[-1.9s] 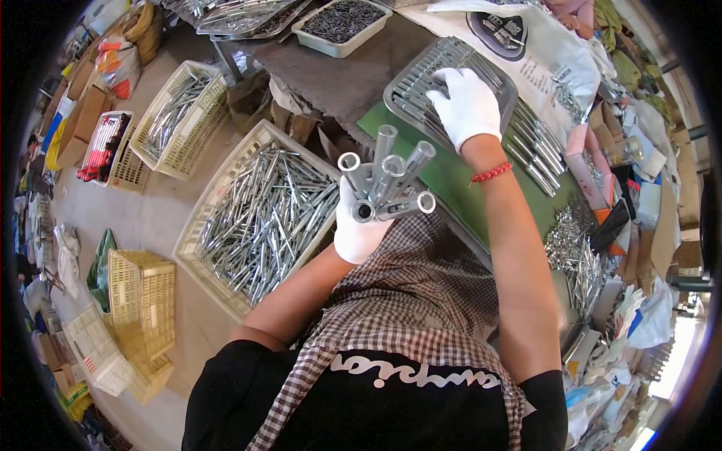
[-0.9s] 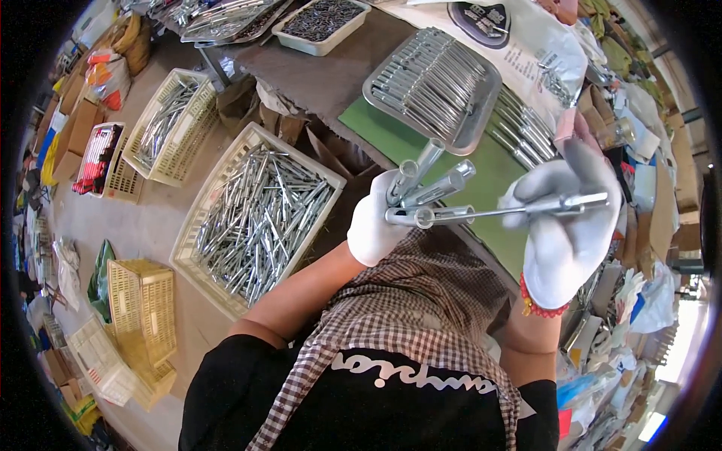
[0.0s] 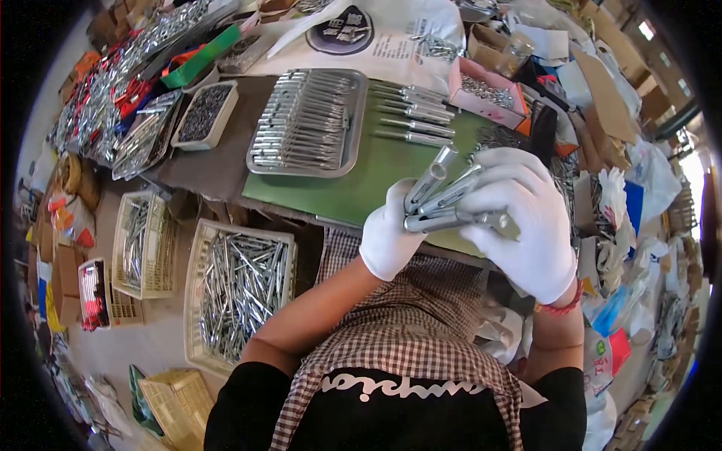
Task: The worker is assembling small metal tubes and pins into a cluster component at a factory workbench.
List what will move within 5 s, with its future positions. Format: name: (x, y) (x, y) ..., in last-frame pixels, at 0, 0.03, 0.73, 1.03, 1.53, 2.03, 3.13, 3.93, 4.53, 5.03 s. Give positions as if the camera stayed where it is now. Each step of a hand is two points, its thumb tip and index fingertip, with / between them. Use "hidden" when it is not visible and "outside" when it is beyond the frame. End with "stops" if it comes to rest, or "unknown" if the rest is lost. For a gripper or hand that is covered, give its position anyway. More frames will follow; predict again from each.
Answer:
bundle of six steel tubes: (440, 200) (442, 198) (436, 176) (446, 176) (449, 180) (427, 145) (429, 165) stops
left hand: (436, 218)/(410, 184) (441, 217)/(416, 182) (441, 200)/(417, 172) (438, 201)/(421, 168) (439, 192)/(434, 160) (420, 159)/(432, 140) (359, 143)/(353, 141) (337, 151)/(330, 147) (334, 140)/(319, 135) (330, 131)/(317, 128)
right hand: (471, 225)/(470, 203) (475, 228)/(472, 203) (459, 209)/(501, 121) (422, 183)/(467, 120) (434, 183)/(454, 150) (436, 146)/(450, 129) (469, 157)/(470, 143) (500, 203)/(498, 197) unknown

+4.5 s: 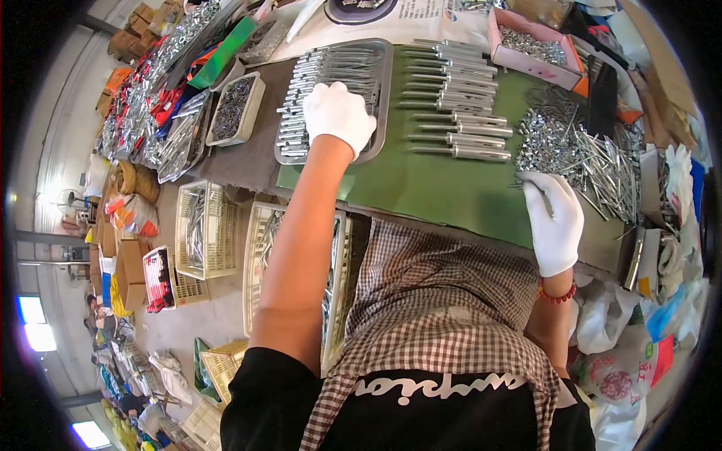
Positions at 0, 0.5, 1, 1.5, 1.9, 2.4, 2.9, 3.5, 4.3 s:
steel plunger pin assembly: hidden (332, 100) (423, 94) (502, 185) (511, 212) (516, 214) (520, 215) (519, 215) (509, 216)
left hand: (368, 117)/(352, 114) (362, 109)/(349, 106) (400, 124)/(391, 121) (498, 203)/(494, 174) (496, 217)/(499, 207) (501, 219)/(505, 212) stops

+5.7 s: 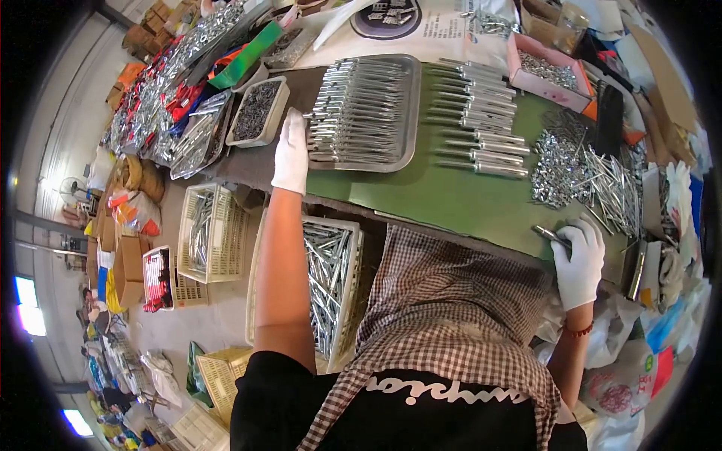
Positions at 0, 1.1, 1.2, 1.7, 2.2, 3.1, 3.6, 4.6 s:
yellow plastic crate: hidden hidden hidden (526, 447) (542, 443) stops
bundle of seven steel tubes: hidden hidden hidden (464, 439) (472, 427) (509, 423) (514, 422) (529, 429)
left hand: (291, 116)/(292, 113) (376, 269)/(375, 255) (408, 274)/(409, 260) (474, 257)/(478, 248) (458, 243)/(457, 232) (454, 244)/(457, 234) (462, 252)/(469, 245) (489, 277)/(498, 276)
right hand: (561, 243)/(566, 234) (345, 118)/(347, 105) (422, 131)/(423, 119) outside (453, 405)/(485, 410) (494, 407)/(498, 423) (506, 406)/(504, 420) (528, 442)/(526, 442)

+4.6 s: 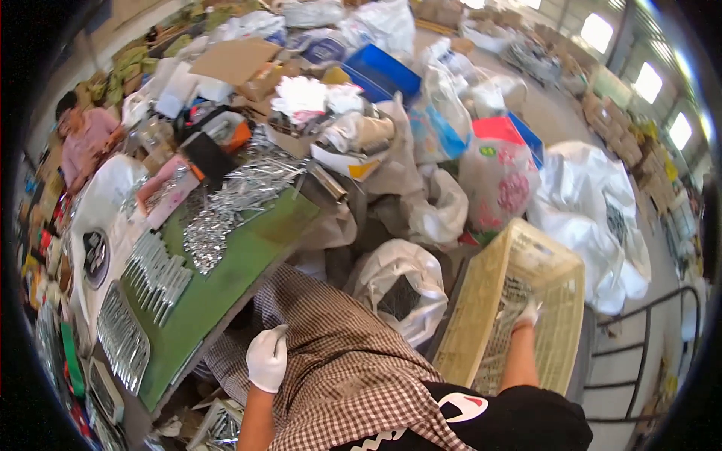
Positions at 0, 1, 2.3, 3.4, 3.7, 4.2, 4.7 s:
bundle of seven steel tubes: (521, 307) (311, 321) (293, 302) (293, 320) (288, 325) (302, 332) (291, 335)
left hand: (285, 334)/(288, 326) (343, 357)/(324, 324) (336, 330)/(331, 318) (297, 315)/(316, 303) (305, 316)/(313, 305) (315, 318)/(315, 312) (301, 324)/(301, 315)
right hand: (542, 302)/(543, 302) (345, 302)/(330, 305) (355, 284)/(340, 277) (317, 327)/(312, 303) (315, 327)/(313, 300) (328, 312)/(328, 293) (322, 301)/(318, 283)

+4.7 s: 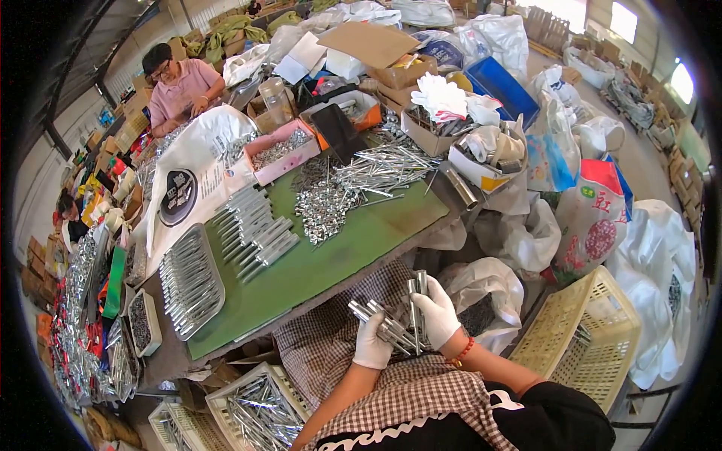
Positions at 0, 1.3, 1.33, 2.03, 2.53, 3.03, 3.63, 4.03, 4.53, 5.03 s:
bundle of seven steel tubes: (397, 321) (394, 338) (394, 339) (395, 337) (394, 331) (380, 327) (373, 205) (376, 200) (230, 283) (226, 315)
left hand: (382, 314)/(383, 306) (386, 328)/(400, 308) (386, 329)/(400, 306) (388, 329)/(407, 319) (385, 321)/(403, 313) (377, 324)/(395, 316) (387, 207)/(368, 181) (400, 229)/(348, 186) (231, 305)/(226, 277) (207, 328)/(210, 313)
right hand: (412, 298)/(411, 280) (526, 329)/(523, 328) (520, 329)/(517, 327) (562, 330)/(558, 327) (565, 264)/(563, 252) (408, 357)/(392, 342) (357, 233)/(374, 160) (369, 192)/(362, 157) (202, 295)/(183, 220) (189, 303)/(184, 293)

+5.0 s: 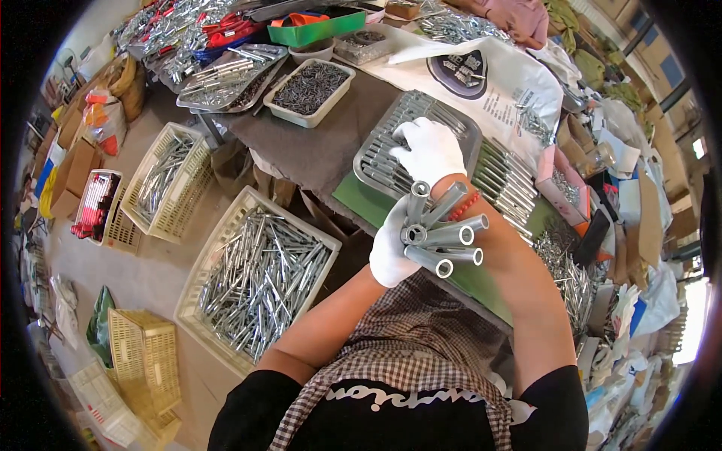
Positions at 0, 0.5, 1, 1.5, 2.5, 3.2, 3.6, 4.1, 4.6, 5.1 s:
bundle of seven steel tubes: (440, 229) (445, 228) (448, 234) (454, 238) (433, 229) (440, 240) (448, 250) (447, 253) (440, 242) (433, 233)
small bunch of headed steel pins: (404, 138) (464, 122) (461, 160) (476, 176) hidden hidden hidden hidden hidden hidden
small bunch of headed steel pins: hidden hidden hidden hidden (403, 137) (500, 157) (499, 190) (486, 196) hidden hidden
left hand: (407, 206)/(424, 201) (433, 228)/(427, 200) (438, 239)/(421, 196) (443, 242)/(429, 198) (416, 207)/(423, 202) (418, 219)/(433, 200) (424, 243)/(416, 209) (413, 225)/(424, 229) (403, 211)/(418, 214) (406, 203)/(418, 203)
right hand: (397, 152)/(402, 139) (462, 111)/(457, 90) (460, 178)/(457, 147) (461, 193)/(460, 165) (400, 146)/(405, 135) (506, 164)/(506, 136) (493, 196)/(501, 170) (483, 203)/(487, 177) (423, 142)/(423, 132) (412, 139)/(413, 128)

